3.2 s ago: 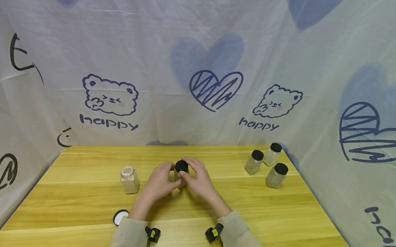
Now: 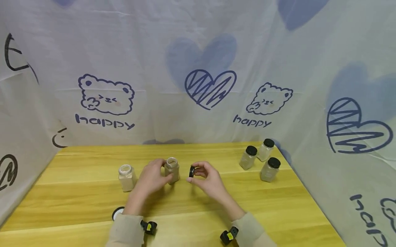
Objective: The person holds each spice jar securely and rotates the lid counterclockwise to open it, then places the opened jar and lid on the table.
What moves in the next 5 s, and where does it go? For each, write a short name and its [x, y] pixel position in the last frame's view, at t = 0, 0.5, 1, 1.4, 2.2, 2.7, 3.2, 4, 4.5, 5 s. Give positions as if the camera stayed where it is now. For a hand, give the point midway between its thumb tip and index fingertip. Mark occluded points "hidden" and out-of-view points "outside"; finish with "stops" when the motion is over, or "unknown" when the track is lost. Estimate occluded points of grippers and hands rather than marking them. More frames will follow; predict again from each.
black jar lid: [192, 172] [183, 193] [173, 208] [169, 210] [166, 209] stops
glass jar of tan spice: [247, 159] [247, 159] [247, 159] [247, 159] [247, 159] [247, 159] [247, 159] [247, 159] [247, 159] [239, 160]
left hand: [171, 166] [169, 166] [166, 165] [165, 166] [164, 160] [178, 151] [204, 148] [231, 150] [238, 151] [236, 154]
right hand: [189, 170] [181, 188] [171, 203] [168, 206] [176, 192] [203, 171] [236, 158] [252, 148] [247, 146] [239, 150]

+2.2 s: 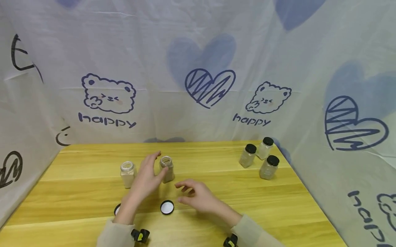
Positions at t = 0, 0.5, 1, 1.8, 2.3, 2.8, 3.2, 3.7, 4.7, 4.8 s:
glass jar of tan spice: [247, 158] [247, 158] [247, 158] [247, 158] [247, 157] [239, 158] [227, 160] [208, 162] [199, 166] [199, 167]
black jar lid: [251, 148] [251, 148] [251, 148] [251, 148] [251, 148] [243, 150] [232, 152] [212, 154] [201, 155] [201, 156]
left hand: [165, 157] [178, 148] [204, 146] [230, 148] [237, 149] [236, 152] [228, 154] [209, 157] [197, 162] [197, 162]
right hand: [176, 189] [202, 168] [235, 156] [251, 146] [246, 144] [238, 148] [228, 151] [208, 152] [199, 153] [199, 154]

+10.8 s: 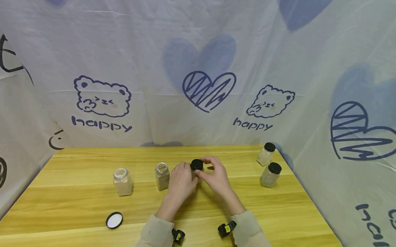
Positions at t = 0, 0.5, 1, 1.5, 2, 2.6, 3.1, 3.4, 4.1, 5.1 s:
black jar lid: [197, 165] [197, 165] [197, 165] [197, 165] [197, 165] [197, 165] [197, 165] [197, 164] [203, 162] [210, 181]
right hand: [196, 163] [195, 162] [195, 162] [195, 162] [195, 161] [195, 162] [195, 162] [195, 161] [198, 157] [208, 176]

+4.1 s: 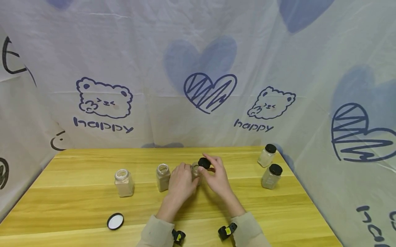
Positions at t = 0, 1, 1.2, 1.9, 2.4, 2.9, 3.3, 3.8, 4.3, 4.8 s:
black jar lid: [204, 163] [211, 182] [205, 190] [195, 209] stops
glass jar of gray-brown spice: [270, 178] [270, 178] [270, 178] [270, 178] [270, 178] [270, 178] [270, 178] [270, 178] [263, 178] [236, 175]
black jar lid: [276, 169] [276, 169] [276, 169] [276, 169] [276, 169] [276, 169] [276, 169] [276, 169] [268, 169] [239, 166]
left hand: [194, 171] [193, 171] [193, 171] [193, 171] [193, 172] [197, 159] [216, 154] [239, 165] [239, 172] [231, 171]
right hand: [199, 158] [209, 177] [204, 185] [194, 204] [196, 204] [220, 183] [261, 165] [275, 162] [265, 163] [237, 161]

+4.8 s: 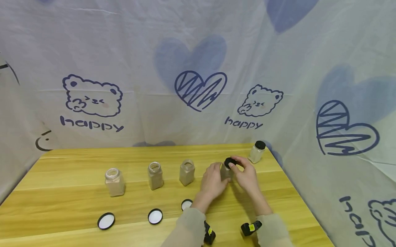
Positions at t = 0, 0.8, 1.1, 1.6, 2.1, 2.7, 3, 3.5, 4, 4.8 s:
glass jar of gray-brown spice: [226, 172] [212, 171] [214, 172] [218, 174] stops
black jar lid: [230, 163] [215, 162] [215, 163] [220, 165] stops
left hand: [223, 168] [210, 166] [211, 168] [214, 171] stops
right hand: [228, 158] [213, 157] [213, 158] [218, 160] stops

